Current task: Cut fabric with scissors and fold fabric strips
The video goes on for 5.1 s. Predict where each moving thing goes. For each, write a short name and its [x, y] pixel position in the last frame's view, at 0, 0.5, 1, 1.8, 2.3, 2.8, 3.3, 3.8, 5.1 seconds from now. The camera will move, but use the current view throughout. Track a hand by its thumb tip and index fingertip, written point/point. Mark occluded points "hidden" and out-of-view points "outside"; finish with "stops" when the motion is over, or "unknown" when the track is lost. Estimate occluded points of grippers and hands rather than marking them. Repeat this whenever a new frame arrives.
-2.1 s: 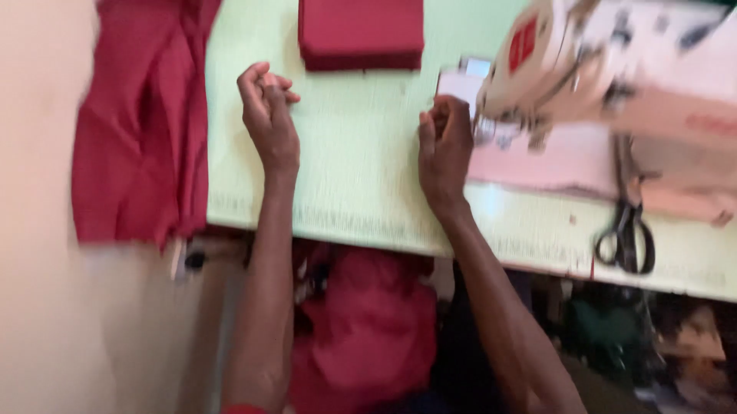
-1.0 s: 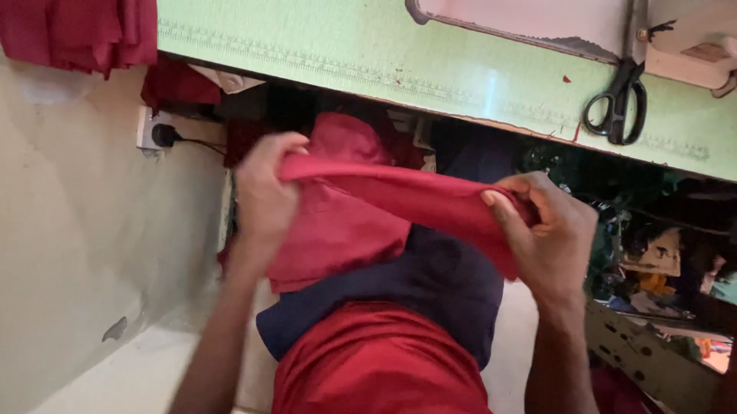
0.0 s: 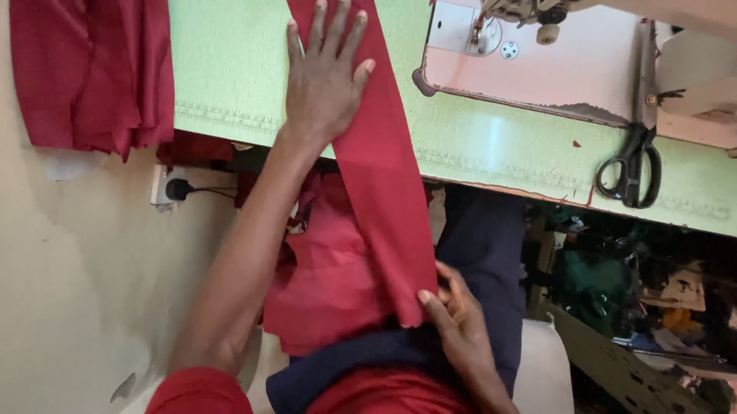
red fabric strip: [374, 144] [383, 110] [378, 74] [379, 78] [387, 74] [353, 75] [351, 82] stops
left hand: [372, 58]/[363, 8] [371, 251]/[405, 231] outside [387, 25]/outside [379, 44]/[352, 10] [301, 67]/[298, 42] [288, 82]/[294, 71] [285, 90]/[297, 80] [293, 99]/[290, 93]
right hand: [424, 289]/[426, 260] [430, 244]/[429, 209] [403, 165]/[416, 150] [404, 156]/[420, 128] [416, 145]/[413, 122] [448, 140]/[418, 119] [436, 131]/[410, 119] [437, 113]/[416, 109] [448, 113]/[428, 111]

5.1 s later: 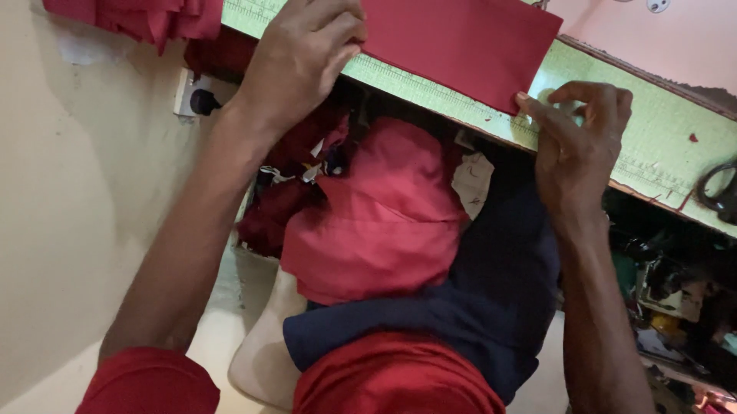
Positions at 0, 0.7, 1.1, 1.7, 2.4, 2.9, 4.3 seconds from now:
black-handled tailor's scissors: [721, 191] outside [734, 196] [509, 224] [515, 200] [520, 167] [581, 219]
red fabric strip: [443, 40] [568, 70] [556, 71] [579, 74] [582, 73] [581, 80] [466, 57]
left hand: [358, 46]/[360, 38] [497, 91]/[489, 99] [489, 102]/[487, 98] [510, 115]/[502, 105] [492, 105]/[488, 104] [490, 112]/[484, 108] outside
right hand: [543, 100]/[522, 94] [721, 176]/outside [668, 245]/[657, 248] [487, 287]/[483, 304] [486, 264]/[481, 283] [492, 236]/[481, 258] [506, 275]/[500, 293]

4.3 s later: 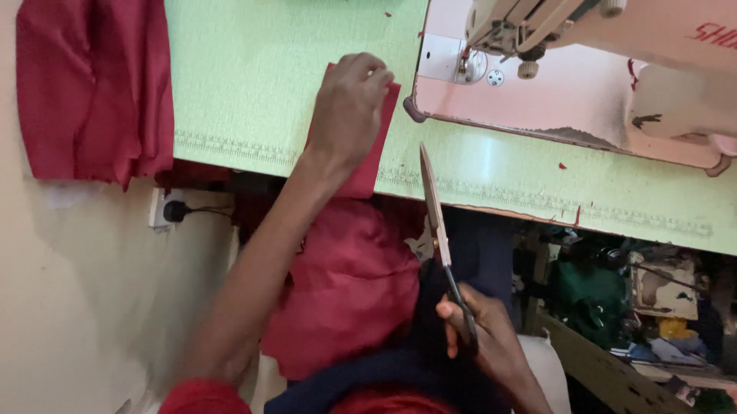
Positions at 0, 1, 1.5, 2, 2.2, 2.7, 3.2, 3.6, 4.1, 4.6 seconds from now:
black-handled tailor's scissors: [441, 244] [451, 154] [531, 186] [636, 164] stops
red fabric strip: [363, 136] [373, 144] [372, 145] [352, 116] [347, 117] [367, 116] outside outside outside hidden
left hand: [384, 90]/[388, 83] [394, 113]/[384, 79] [397, 87]/[383, 52] [348, 117]/[351, 97] [333, 179]/[333, 169] [337, 152]/[333, 120] outside outside [317, 5]/outside [341, 301]/[320, 260]
right hand: [441, 304]/[445, 322] [447, 264]/[495, 254] [517, 259]/[519, 274] [532, 211]/[546, 202] [426, 211]/[433, 199] [384, 79]/[379, 78] outside outside [358, 16]/outside [425, 307]/[422, 298]

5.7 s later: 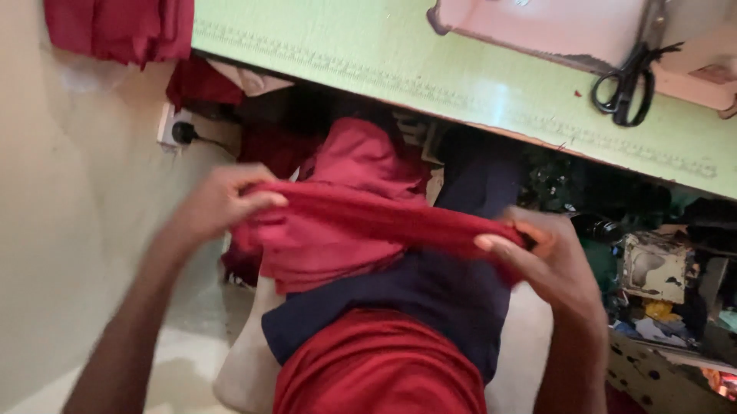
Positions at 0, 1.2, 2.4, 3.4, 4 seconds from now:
red fabric strip: [386, 221] [373, 114] [372, 97] [394, 77] [390, 63]
left hand: [288, 200]/[285, 191] [384, 227]/[396, 198] [361, 18]/[357, 16] [413, 30]/outside [331, 72]/[336, 57]
right hand: [475, 246]/[481, 248] [422, 229]/[423, 198] [412, 152]/[425, 131] [396, 171]/[398, 133] [475, 122]/[459, 112]

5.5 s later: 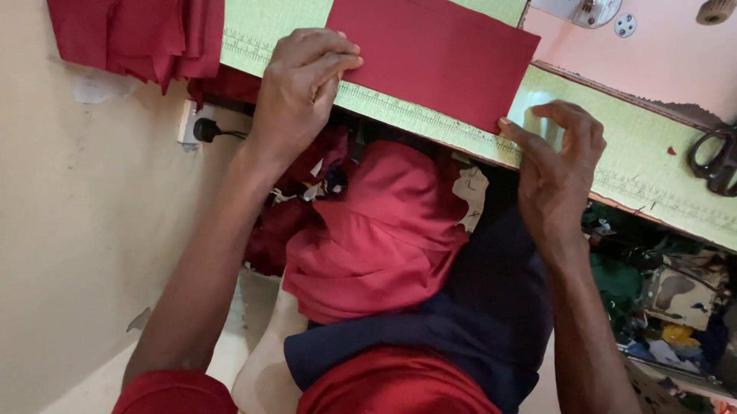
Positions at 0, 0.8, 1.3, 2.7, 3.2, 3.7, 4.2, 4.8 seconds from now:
black-handled tailor's scissors: [716, 155] [716, 155] outside [491, 236] [481, 209] [478, 186] [548, 258] [548, 260]
red fabric strip: [432, 60] [482, 84] [545, 102] [552, 109] [538, 116] [551, 114] [582, 105] [414, 24]
left hand: [343, 66]/[361, 59] [407, 107]/[409, 103] [473, 130]/[470, 134] [470, 140]/[466, 139] [458, 147]/[455, 147] [461, 173]/[453, 179] [537, 113]/[595, 58] [448, 61]/outside
right hand: [521, 128]/[501, 122] [589, 157]/[567, 142] [702, 158]/[733, 170] [474, 300]/[476, 318] [466, 273]/[475, 299] [465, 235]/[475, 269] [487, 303]/[483, 317] [520, 309]/[505, 327]

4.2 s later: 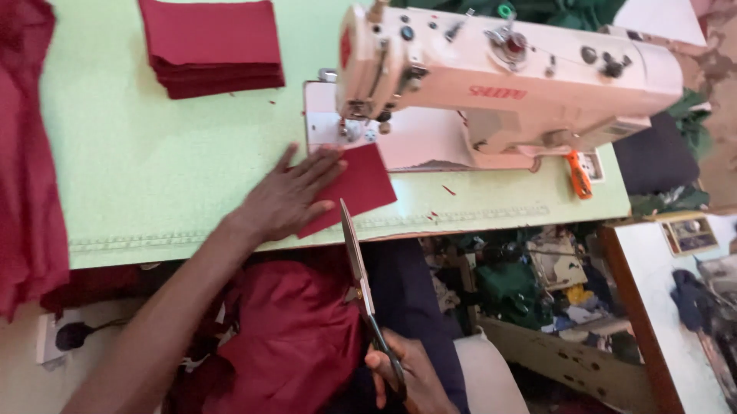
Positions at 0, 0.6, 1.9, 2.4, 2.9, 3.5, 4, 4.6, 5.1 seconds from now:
black-handled tailor's scissors: [364, 293] [362, 295] [336, 277] [321, 258] [315, 251] [366, 265] [354, 233] [339, 209] [347, 213]
red fabric strip: [351, 186] [217, 181] [235, 199] [241, 198] [246, 202] [246, 208] [248, 209] [259, 212] [266, 216]
left hand: [329, 201]/[340, 159] [256, 193]/[224, 151] [285, 212]/[254, 171] [286, 218]/[258, 175] [289, 224]/[263, 178] [255, 184]/[250, 166] [247, 160]/[247, 159] [262, 176]/[228, 140] [267, 179]/[226, 140]
right hand: [365, 350]/[373, 364] [382, 340]/[388, 361] [353, 339]/[376, 347] [331, 326]/[364, 318] [326, 322]/[358, 319] [365, 316]/[362, 347] [368, 302]/[398, 278] [361, 273]/[394, 241] [367, 274]/[397, 253]

